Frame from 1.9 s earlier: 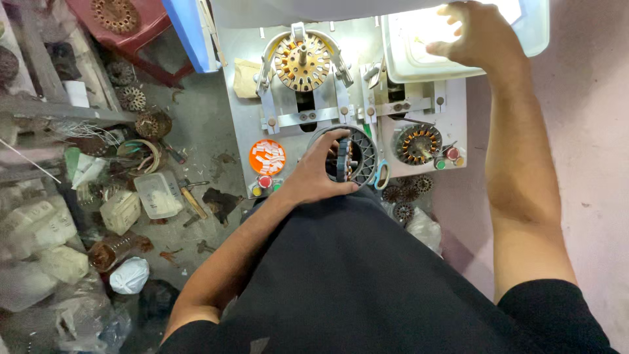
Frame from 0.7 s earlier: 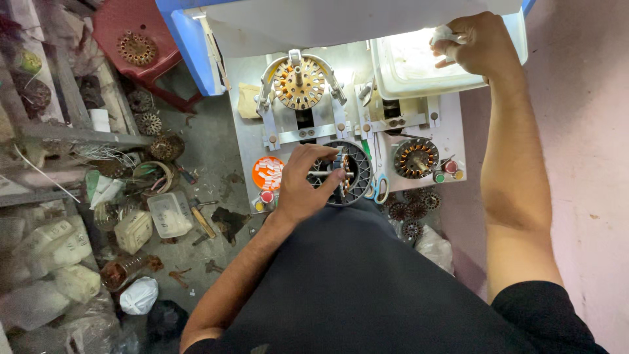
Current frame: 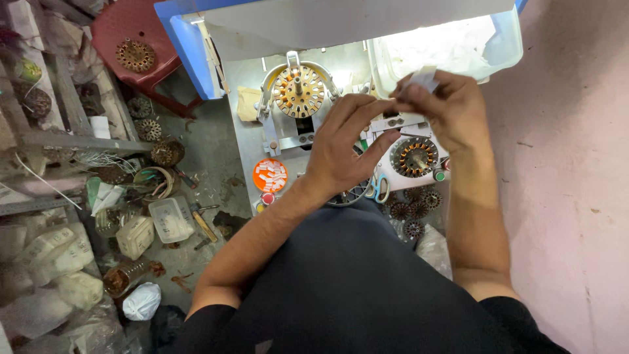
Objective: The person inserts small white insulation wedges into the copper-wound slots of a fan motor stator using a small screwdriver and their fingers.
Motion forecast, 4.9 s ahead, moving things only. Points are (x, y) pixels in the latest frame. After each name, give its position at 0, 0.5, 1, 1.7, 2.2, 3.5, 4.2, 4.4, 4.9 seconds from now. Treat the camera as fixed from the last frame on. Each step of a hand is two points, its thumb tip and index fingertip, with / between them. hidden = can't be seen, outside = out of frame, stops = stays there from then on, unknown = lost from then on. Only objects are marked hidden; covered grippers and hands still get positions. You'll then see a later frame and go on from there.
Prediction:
copper-wound fan stator with shaft: (337, 168) (337, 168) (337, 168) (337, 168) (337, 168) (326, 177) (322, 177) (321, 178) (314, 176)
bunch of white insulation pieces: (420, 82) (349, 175) (334, 213) hidden hidden hidden hidden hidden hidden
white insulation wedge: hidden hidden hidden (283, 192) (327, 198) hidden (332, 178) stops
left hand: (393, 137)/(387, 108) (335, 169)/(331, 162) (302, 226)/(309, 217) (275, 199)/(280, 186) (317, 204)/(319, 195) (324, 187)/(318, 177) (320, 184)/(320, 178) stops
right hand: (412, 86)/(406, 81) (338, 182)/(335, 173) (352, 190)/(330, 200) (308, 190)/(302, 186) (334, 202)/(340, 196) (339, 180)/(338, 169) (333, 185)/(337, 174) (338, 186)/(340, 178) (332, 187)/(334, 179)

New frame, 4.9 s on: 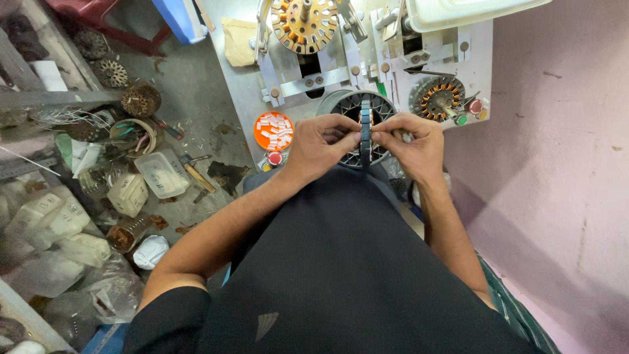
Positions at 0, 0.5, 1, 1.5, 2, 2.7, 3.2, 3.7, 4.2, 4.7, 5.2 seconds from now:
bunch of white insulation pieces: hidden hidden (403, 152) (402, 156) (402, 135) hidden hidden hidden hidden hidden hidden
white insulation wedge: hidden hidden hidden hidden (384, 128) (377, 132) (375, 138) (375, 129) (374, 129) (373, 129) hidden
left hand: (358, 135)/(359, 129) (359, 139)/(358, 135) (374, 147)/(377, 131) (383, 161)/(384, 149) (361, 150)/(374, 133) (371, 137)/(370, 127) (368, 148)/(369, 141) (376, 167)/(372, 101) (367, 152)/(357, 106) (355, 133)/(357, 125) (357, 134)/(354, 131)
right hand: (373, 137)/(376, 128) (375, 139)/(376, 132) (415, 113)/(388, 108) (435, 115)/(393, 134) (398, 137)/(395, 126) (384, 137)/(389, 129) (379, 141)/(381, 126) (379, 130)/(381, 122) (379, 140)/(384, 120) (377, 135)/(381, 124) (375, 135)/(376, 127)

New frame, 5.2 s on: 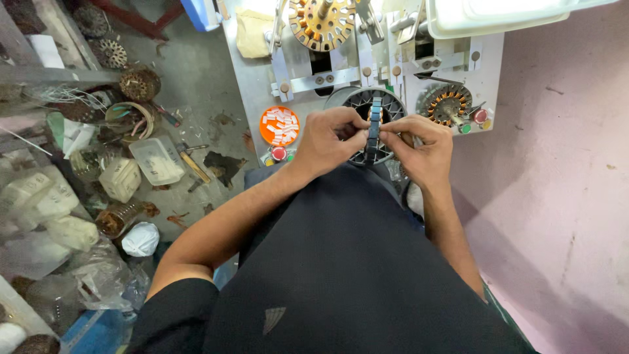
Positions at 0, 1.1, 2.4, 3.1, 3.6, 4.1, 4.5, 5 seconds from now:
bunch of white insulation pieces: hidden (414, 157) hidden hidden (419, 145) hidden hidden hidden
white insulation wedge: hidden (395, 136) (384, 140) (384, 123) (384, 127) hidden hidden hidden
left hand: (366, 133)/(363, 129) (388, 134)/(388, 124) (376, 146)/(378, 140) (381, 156)/(383, 93) (379, 149)/(374, 98) (368, 129)/(368, 120) (367, 128)/(367, 123) (384, 141)/(388, 126)
right hand: (383, 135)/(385, 126) (422, 131)/(406, 126) (386, 141)/(390, 131) (389, 125)/(390, 116) (388, 135)/(393, 117) (381, 132)/(386, 122) (384, 131)/(387, 123) (438, 110)/(395, 110)

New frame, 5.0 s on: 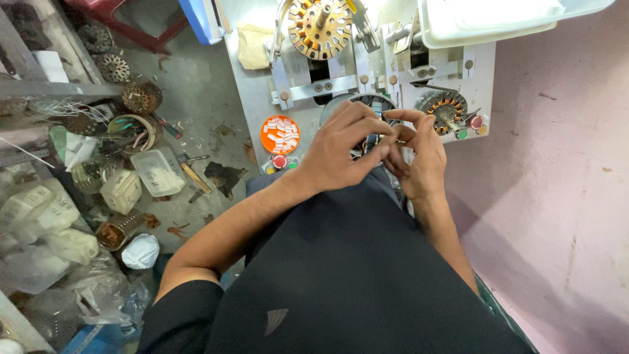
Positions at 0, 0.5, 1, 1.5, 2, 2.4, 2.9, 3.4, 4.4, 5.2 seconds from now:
copper-wound fan stator with shaft: (371, 140) (371, 140) (371, 140) (371, 140) (373, 132) (374, 129) (374, 129) (377, 115) stops
left hand: (381, 147)/(384, 132) (383, 132)/(381, 121) (383, 142)/(381, 134) (376, 145)/(377, 132) (380, 171)/(384, 102) (376, 157)/(375, 105) (364, 131)/(365, 124) (373, 138)/(373, 124) (385, 136)/(385, 127) (381, 148)/(383, 128)
right hand: (433, 116)/(391, 116) (410, 137)/(398, 130) (394, 140)/(403, 133) (388, 138)/(389, 126) (387, 130)/(387, 123) (382, 137)/(386, 124) (381, 135)/(385, 127) (427, 111)/(395, 113) (395, 139)/(402, 133) (389, 138)/(396, 126)

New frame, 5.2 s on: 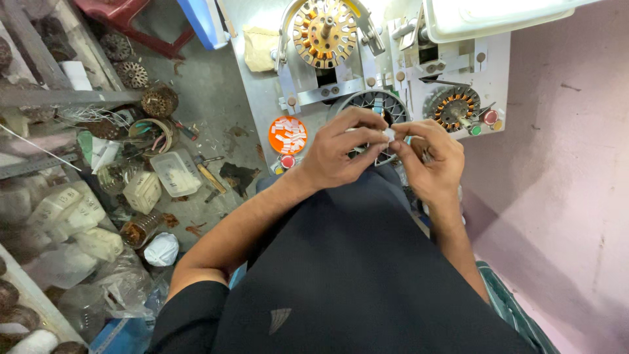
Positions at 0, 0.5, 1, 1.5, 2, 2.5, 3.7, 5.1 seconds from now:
copper-wound fan stator with shaft: (379, 112) (376, 133) (378, 126) (376, 126) (375, 128) (375, 130) hidden (390, 114)
bunch of white insulation pieces: hidden hidden hidden hidden (422, 147) hidden (411, 171) hidden
left hand: (384, 149)/(385, 130) (383, 171)/(386, 100) (379, 146)/(371, 103) (374, 147)/(369, 128) (367, 136)/(368, 123) (367, 132)/(369, 127) (397, 168)/(398, 161) (387, 145)/(392, 119)
right hand: (393, 139)/(399, 127) (395, 131)/(399, 122) (390, 130)/(390, 124) (388, 130)/(392, 128) (387, 137)/(392, 122) (381, 136)/(385, 129) (440, 121)/(396, 120) (399, 134)/(402, 121)

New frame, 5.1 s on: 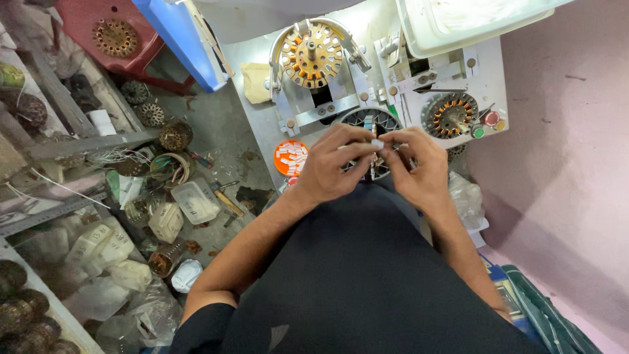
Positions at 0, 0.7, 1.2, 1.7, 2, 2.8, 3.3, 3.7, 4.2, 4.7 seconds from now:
copper-wound fan stator with shaft: (371, 135) (367, 151) (370, 149) (366, 150) (366, 146) (365, 135) (365, 135) (365, 135) (364, 147) (367, 150)
white insulation wedge: hidden hidden hidden hidden hidden (392, 152) (385, 150) (382, 151) (378, 140) (374, 144)
left hand: (372, 163)/(372, 140) (381, 188)/(371, 121) (361, 151)/(361, 143) (357, 149)/(361, 133) (388, 170)/(386, 162) (379, 157)/(377, 146) (377, 154)/(372, 148) (375, 157)/(373, 151) (375, 163)/(368, 133) (379, 187)/(370, 118)
right hand: (384, 151)/(385, 138) (378, 145)/(380, 139) (380, 151)/(383, 143) (400, 128)/(379, 126) (419, 123)/(381, 120) (401, 156)/(392, 144) (393, 149)/(398, 144) (388, 154)/(392, 149) (384, 148)/(386, 134) (381, 145)/(380, 139)

